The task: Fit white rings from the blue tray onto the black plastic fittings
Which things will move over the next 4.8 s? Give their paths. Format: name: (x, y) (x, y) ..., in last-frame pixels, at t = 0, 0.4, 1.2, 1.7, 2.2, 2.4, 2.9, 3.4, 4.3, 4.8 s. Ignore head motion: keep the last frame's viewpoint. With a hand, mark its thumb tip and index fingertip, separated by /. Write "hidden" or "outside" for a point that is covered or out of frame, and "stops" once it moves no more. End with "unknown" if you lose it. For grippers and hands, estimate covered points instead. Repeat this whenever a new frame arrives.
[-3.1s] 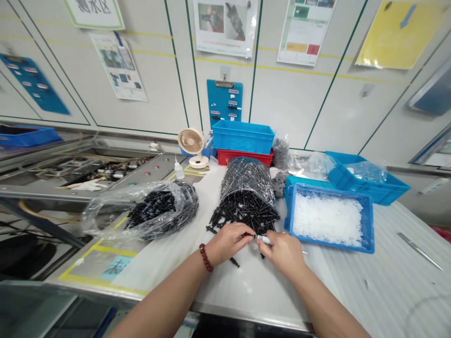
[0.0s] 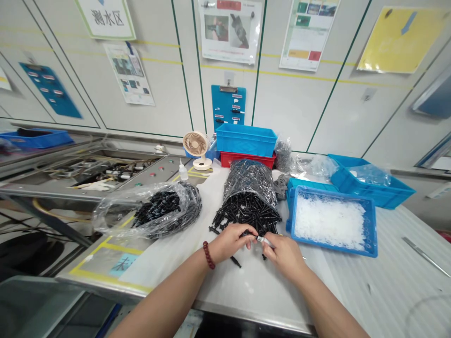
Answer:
white pen-shaped tool: (265, 241) (268, 242) (271, 230) (266, 235) (264, 237) (259, 242) (263, 245) (263, 242) (271, 235) (266, 232)
handful of black plastic fittings: (247, 234) (247, 234) (233, 248) (241, 227) (242, 230) (245, 234) (246, 239) (245, 235) (231, 218) (241, 225)
left hand: (254, 236)/(256, 238) (254, 238)/(256, 239) (232, 259)/(236, 259) (248, 227)/(248, 230) (246, 233)/(249, 233) (250, 239)/(252, 239) (253, 243)/(257, 241) (252, 239)/(255, 239) (242, 218)/(238, 221) (240, 228)/(243, 227)
right hand: (264, 242)/(265, 249) (262, 241)/(269, 248) (272, 234)/(268, 234) (268, 238)/(267, 245) (267, 242)/(266, 247) (263, 246)/(262, 250) (261, 245)/(264, 253) (263, 245)/(264, 251) (267, 235)/(268, 240) (266, 235)/(261, 229)

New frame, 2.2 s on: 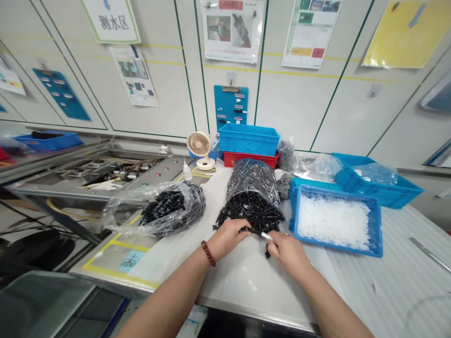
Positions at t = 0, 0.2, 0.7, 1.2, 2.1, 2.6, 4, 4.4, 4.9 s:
handful of black plastic fittings: (245, 229) (248, 234) (250, 238) (248, 234) (234, 217) (244, 224) (253, 239) (250, 232) (248, 230)
left hand: (249, 232)/(252, 232) (253, 238)/(255, 238) (256, 242)/(260, 241) (255, 238)/(258, 238) (245, 217)/(242, 220) (244, 227)/(246, 226) (261, 241)/(265, 237) (259, 235)/(262, 233) (255, 232)/(258, 230)
right hand: (270, 241)/(269, 246) (267, 245)/(266, 249) (264, 244)/(268, 252) (266, 244)/(267, 250) (270, 235)/(271, 239) (270, 234)/(264, 229) (266, 243)/(269, 249) (269, 243)/(265, 246) (272, 242)/(267, 246)

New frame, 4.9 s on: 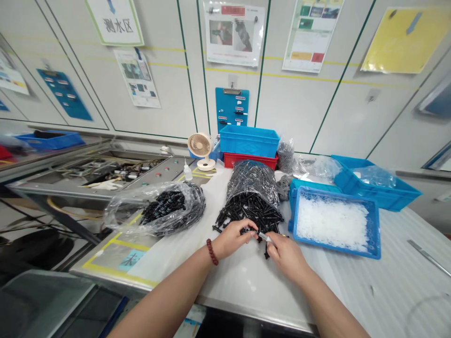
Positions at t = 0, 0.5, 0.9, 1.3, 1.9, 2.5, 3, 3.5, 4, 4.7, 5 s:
white pen-shaped tool: (265, 238) (266, 239) (266, 241) (267, 239) (274, 236) (276, 240) (276, 239) (276, 239) (271, 233) (265, 238) (265, 238)
handful of black plastic fittings: (247, 230) (249, 233) (249, 235) (246, 229) (245, 226) (250, 237) (252, 238) (253, 237) (245, 225) (251, 231) (250, 232)
left hand: (254, 232)/(257, 230) (253, 236)/(256, 235) (254, 239)/(257, 235) (256, 231)/(256, 233) (251, 230)/(252, 228) (256, 238)/(257, 240) (257, 236)/(260, 241) (257, 239)/(261, 236) (251, 224)/(255, 223) (253, 233)/(259, 233) (255, 233)/(260, 234)
right hand: (271, 242)/(266, 246) (267, 241)/(267, 249) (267, 242)/(268, 250) (269, 241)/(268, 248) (272, 236)/(271, 239) (265, 239)/(265, 249) (266, 238)/(266, 247) (265, 239)/(266, 248) (271, 234)/(265, 236) (269, 243)/(267, 250) (268, 243)/(269, 252)

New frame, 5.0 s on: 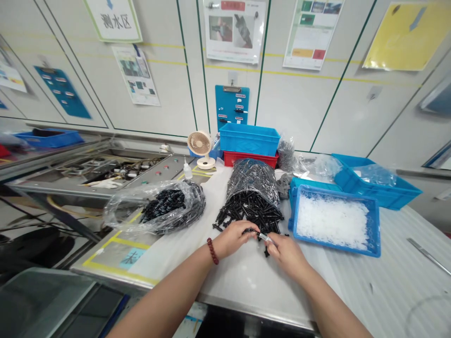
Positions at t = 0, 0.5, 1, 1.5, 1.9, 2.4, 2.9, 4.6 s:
white pen-shaped tool: (265, 238) (267, 242) (269, 243) (269, 242) (276, 236) (278, 239) (276, 242) hidden
handful of black plastic fittings: (250, 231) (250, 235) (250, 234) (250, 232) (244, 223) (248, 228) (248, 229) hidden
right hand: (268, 242)/(269, 251) (265, 241)/(269, 253) (264, 241)/(271, 253) (262, 239)/(269, 250) (268, 236)/(266, 236) (269, 236)/(264, 237) (269, 240)/(260, 235) unknown

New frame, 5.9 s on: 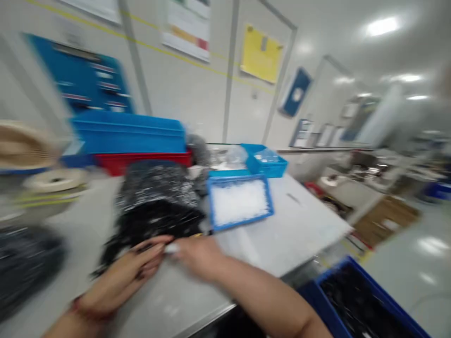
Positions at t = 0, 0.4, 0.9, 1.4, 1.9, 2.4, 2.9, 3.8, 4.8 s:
white pen-shaped tool: (171, 249) (190, 228) (186, 235) (189, 234) (188, 241) (185, 248) (185, 252) (184, 250) (188, 243)
handful of black plastic fittings: hidden (129, 246) (141, 250) (133, 242) (136, 248) (153, 255) (158, 256) (152, 257) (103, 243)
left hand: (169, 237)/(176, 242) (140, 240)/(149, 237) (146, 250)/(146, 247) (147, 239)/(152, 241) (152, 240)/(156, 238) (167, 251)/(171, 248) (173, 255)/(177, 251) (167, 252)/(176, 250) (127, 236)/(120, 243)
right hand: (167, 260)/(167, 249) (187, 235)/(181, 225) (184, 238)/(179, 231) (184, 236)/(190, 245) (182, 241)/(192, 249) (184, 249)/(187, 256) (182, 254)/(185, 259) (182, 252)/(185, 258) (182, 244)/(191, 252)

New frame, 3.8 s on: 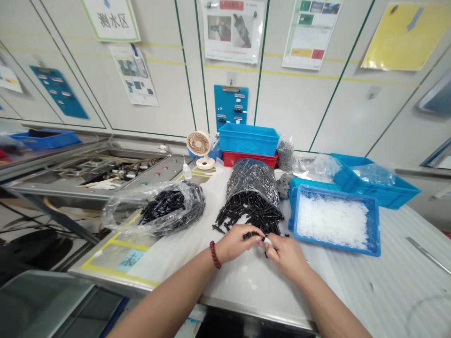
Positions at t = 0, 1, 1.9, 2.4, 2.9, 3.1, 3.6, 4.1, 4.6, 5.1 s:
handful of black plastic fittings: (251, 235) (228, 210) (243, 225) (246, 230) (249, 234) stops
left hand: (261, 237)/(266, 238) (239, 212)/(234, 214) (252, 229)/(254, 227) (253, 234)/(255, 231) (256, 238)/(260, 237) (255, 239)/(258, 237) (258, 244)/(261, 242) (256, 240)/(262, 239) stops

